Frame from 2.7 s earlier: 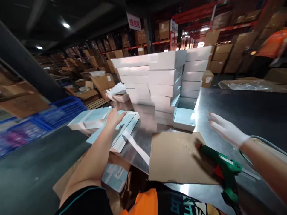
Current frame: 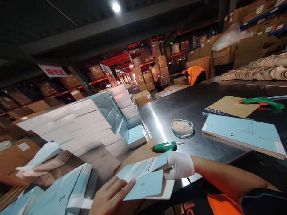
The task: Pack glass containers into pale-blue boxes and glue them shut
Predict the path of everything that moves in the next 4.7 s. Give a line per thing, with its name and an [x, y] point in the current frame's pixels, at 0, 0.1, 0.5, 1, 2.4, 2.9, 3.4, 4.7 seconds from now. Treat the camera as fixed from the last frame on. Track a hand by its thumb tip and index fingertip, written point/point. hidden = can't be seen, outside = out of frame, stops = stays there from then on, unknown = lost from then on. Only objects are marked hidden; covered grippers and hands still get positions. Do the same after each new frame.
pale-blue folding box: [144, 176] [147, 178] [149, 168] [136, 162] [131, 167] [131, 171] [143, 168] [115, 145]
green hot glue gun: [165, 147] [165, 147] [165, 147] [165, 147] [155, 155] [159, 136] [162, 158] [162, 158]
left hand: [127, 194]/[136, 180] [134, 194]/[141, 182] [147, 176]/[135, 159] [143, 183]/[130, 170] [128, 166]/[122, 157] [117, 166]/[115, 157] unknown

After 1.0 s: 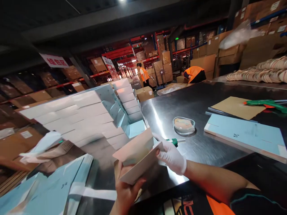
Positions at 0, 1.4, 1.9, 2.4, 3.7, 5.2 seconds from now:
pale-blue folding box: [138, 156] [134, 161] [134, 165] [146, 163] [119, 139] [141, 162]
green hot glue gun: [173, 143] [160, 150] [162, 133] [165, 155] stops
left hand: [145, 177]/[132, 164] [131, 160]/[125, 151] [121, 159]/[118, 151] unknown

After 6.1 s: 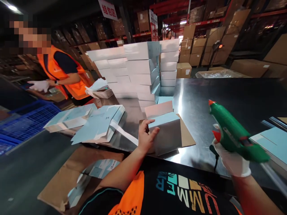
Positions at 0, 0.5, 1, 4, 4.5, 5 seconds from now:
pale-blue folding box: [165, 130] [172, 136] [168, 135] [155, 104] stops
green hot glue gun: [233, 134] [188, 136] hidden [191, 139] stops
left hand: [158, 128]/[154, 122] [171, 137]/[165, 128] [161, 131]/[157, 124] unknown
right hand: [208, 141]/[207, 130] [185, 142]/[188, 145] unknown

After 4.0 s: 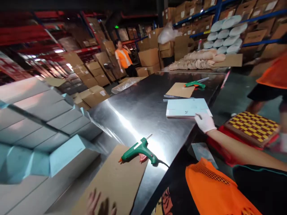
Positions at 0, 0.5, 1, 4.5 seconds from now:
flat pale-blue box blank: [187, 107] [187, 107] [187, 107] [195, 100]
right hand: [193, 116]/[193, 116] [200, 115]/[200, 117] [188, 126]/[190, 128] [204, 117]/[198, 111]

